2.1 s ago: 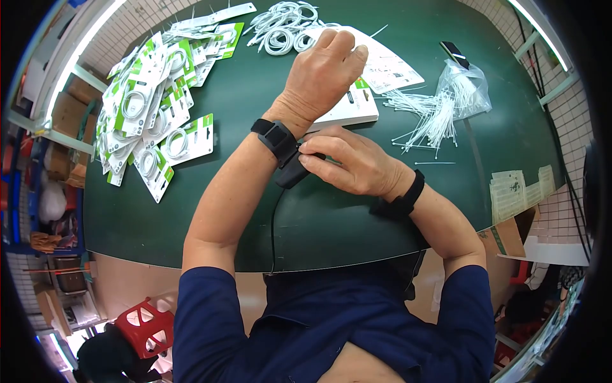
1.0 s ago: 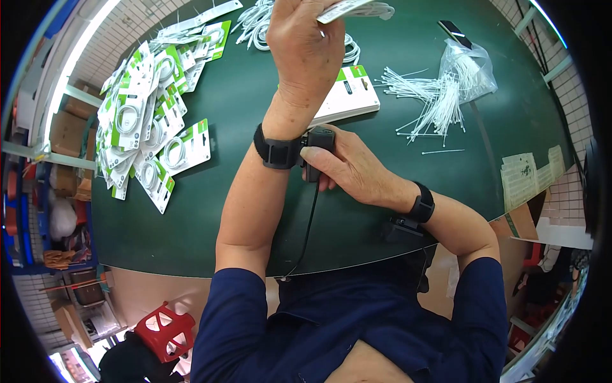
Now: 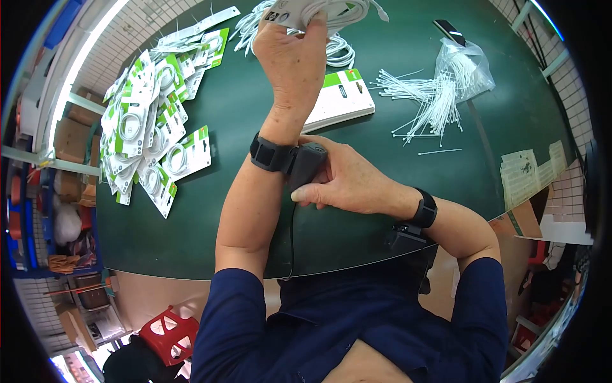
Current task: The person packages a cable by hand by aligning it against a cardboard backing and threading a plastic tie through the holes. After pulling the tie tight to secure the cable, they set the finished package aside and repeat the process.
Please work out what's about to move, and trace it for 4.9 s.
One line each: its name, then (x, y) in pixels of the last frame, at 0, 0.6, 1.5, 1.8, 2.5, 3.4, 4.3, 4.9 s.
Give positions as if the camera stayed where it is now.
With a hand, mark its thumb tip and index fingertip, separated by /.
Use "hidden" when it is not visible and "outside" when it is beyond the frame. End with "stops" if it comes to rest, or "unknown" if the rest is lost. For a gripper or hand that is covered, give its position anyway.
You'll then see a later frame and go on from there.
green and white backing card with coiled white cable: (320, 11) (327, 69) (350, 126) (355, 141) (349, 138) (354, 132) (352, 141) (356, 140)
left hand: (322, 26)/(323, 13) (326, 83)/(323, 73) (331, 117)/(330, 82) (342, 135)/(343, 105) (341, 128)/(340, 119) (335, 131)/(340, 122) (337, 136)/(338, 130) (337, 135)/(338, 129)
right hand: (298, 194)/(288, 152) (378, 74)/(378, 61) (379, 110)/(365, 91) (375, 121)/(361, 99) (360, 122)/(364, 113) (364, 124)/(372, 115) (365, 132)/(373, 124) (370, 126)/(373, 115)

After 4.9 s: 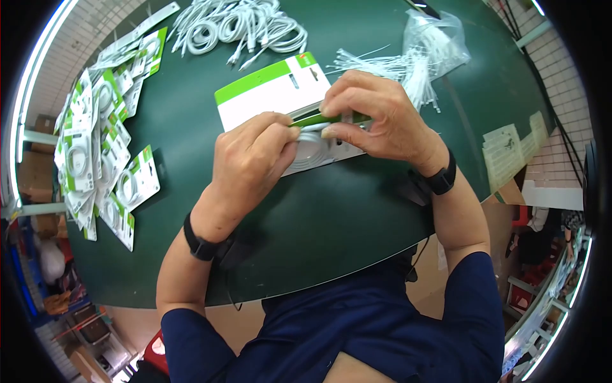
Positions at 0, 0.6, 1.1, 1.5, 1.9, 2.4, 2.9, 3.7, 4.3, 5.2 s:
green and white backing card with coiled white cable: (314, 146) (330, 148) (332, 149) (334, 151) (339, 156) (340, 158) (342, 157) (340, 157) (340, 159) (304, 155)
white plastic zip tie: hidden hidden (370, 69) (381, 51) (365, 68) (330, 94) (326, 102) (325, 119) (332, 157) (299, 120)
left hand: (290, 141)/(289, 135) (301, 149)/(300, 146) (302, 150)/(302, 146) (304, 152)/(304, 147) (311, 163)/(314, 156) (311, 167)/(313, 157) (312, 166)/(316, 157) (313, 161)/(317, 156) (311, 162)/(311, 160) (290, 140)/(292, 130)
right hand: (331, 125)/(333, 112) (376, 80)/(379, 77) (373, 72)/(375, 69) (386, 56)/(386, 54) (361, 66)/(359, 72) (326, 93)/(326, 97) (320, 105)/(323, 109) (322, 108)/(317, 126) (321, 138)/(308, 134) (313, 143)/(316, 127)

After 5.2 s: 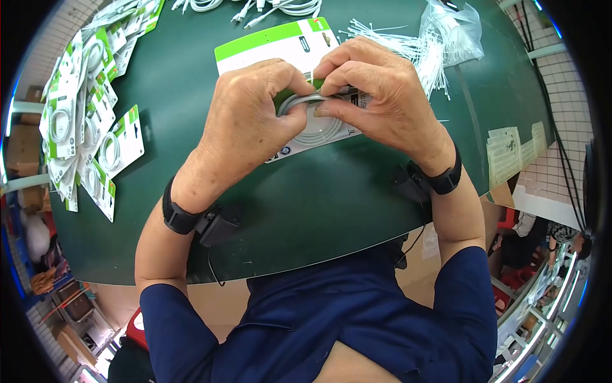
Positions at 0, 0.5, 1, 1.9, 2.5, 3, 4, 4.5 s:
green and white backing card with coiled white cable: (314, 120) (327, 130) (326, 133) (327, 132) (317, 127) (315, 120) stops
white plastic zip tie: (313, 80) (319, 80) (320, 76) (321, 75) (332, 129) (322, 101) (326, 95) (319, 97)
left hand: (299, 101)/(303, 90) (307, 109)/(314, 97) (308, 114)/(315, 102) (304, 116)/(309, 103) (299, 105)/(305, 95) (292, 98)/(301, 89) (286, 101)/(296, 92) (288, 104)/(299, 93)
right hand: (325, 107)/(331, 90) (328, 90)/(327, 75) (322, 73)/(331, 73) (325, 77)/(321, 70) (333, 123)/(315, 115) (332, 122)/(317, 113) (341, 111)/(335, 114) (326, 109)/(325, 114)

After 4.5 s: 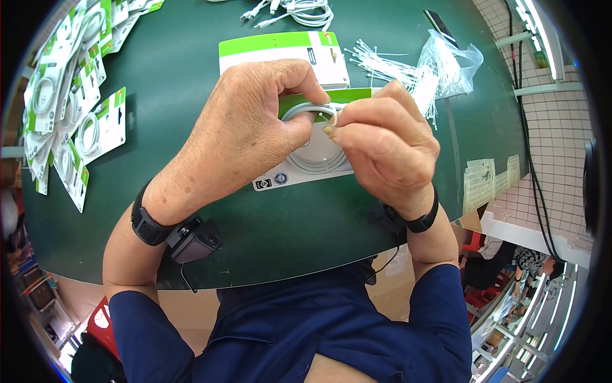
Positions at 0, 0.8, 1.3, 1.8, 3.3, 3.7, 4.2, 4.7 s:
green and white backing card with coiled white cable: (318, 139) (349, 133) (367, 180) (360, 164) (330, 63) (315, 75) (312, 80) (329, 77)
white plastic zip tie: (333, 115) (328, 115) (340, 176) (345, 128) hidden hidden hidden hidden
left hand: (296, 115)/(309, 107) (295, 113)/(318, 96) (323, 167)/(349, 166) (315, 157)/(351, 155) (306, 70)/(306, 14) (319, 93)/(335, 43) (325, 95)/(321, 69) (318, 81)/(315, 61)
right hand: (335, 128)/(339, 134) (405, 68)/(397, 70) (349, 143)/(346, 151) (347, 102)/(348, 110) (342, 99)/(336, 58) (334, 112)/(323, 77) (330, 112)/(324, 69) (339, 90)/(332, 60)

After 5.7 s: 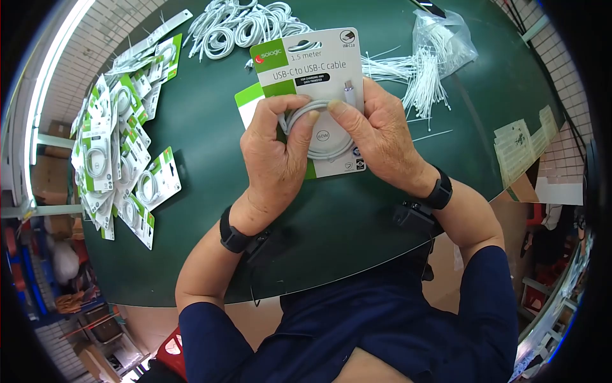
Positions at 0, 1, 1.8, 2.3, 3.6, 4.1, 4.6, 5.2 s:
green and white backing card with coiled white cable: (313, 105) (311, 116) (312, 106) (303, 106) (248, 66) (288, 88) (286, 96) (287, 101)
white plastic zip tie: hidden hidden hidden hidden (355, 85) (364, 75) (370, 99) (386, 119)
left hand: (313, 114)/(305, 99) (293, 125)/(274, 77) (298, 110)/(281, 80) (291, 104)/(296, 84) (236, 87)/(238, 68) (285, 106)/(273, 84) (304, 120)/(285, 105) (310, 132)/(288, 129)
right hand: (333, 104)/(325, 88) (386, 53)/(399, 14) (343, 108)/(336, 73) (341, 112)/(331, 79) (364, 90)/(372, 85) (360, 78)/(362, 82) (360, 73)/(362, 74) (363, 118)/(368, 104)

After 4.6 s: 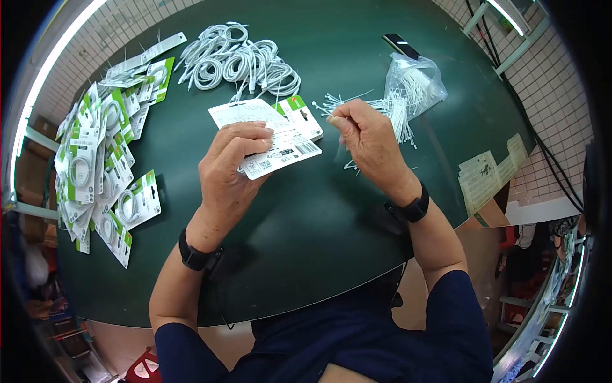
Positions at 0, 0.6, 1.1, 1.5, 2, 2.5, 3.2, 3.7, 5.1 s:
green and white backing card with coiled white cable: (268, 137) (269, 141) (268, 142) (268, 142) (268, 145) (269, 148) (338, 217) (288, 177) (293, 173)
white plastic zip tie: (340, 142) (352, 163) (334, 170) (336, 172) (324, 180) (320, 179) (353, 177) (285, 169) (304, 174)
left hand: (281, 159)/(266, 145) (286, 170)/(268, 167) stops
right hand: (334, 119)/(335, 119) (333, 161)/(337, 150) (315, 172)/(321, 162) (315, 175)/(320, 165) (308, 180)/(310, 171) (307, 179)/(305, 172) (337, 208)/(331, 196) (306, 172)/(299, 174) (307, 183)/(312, 180)

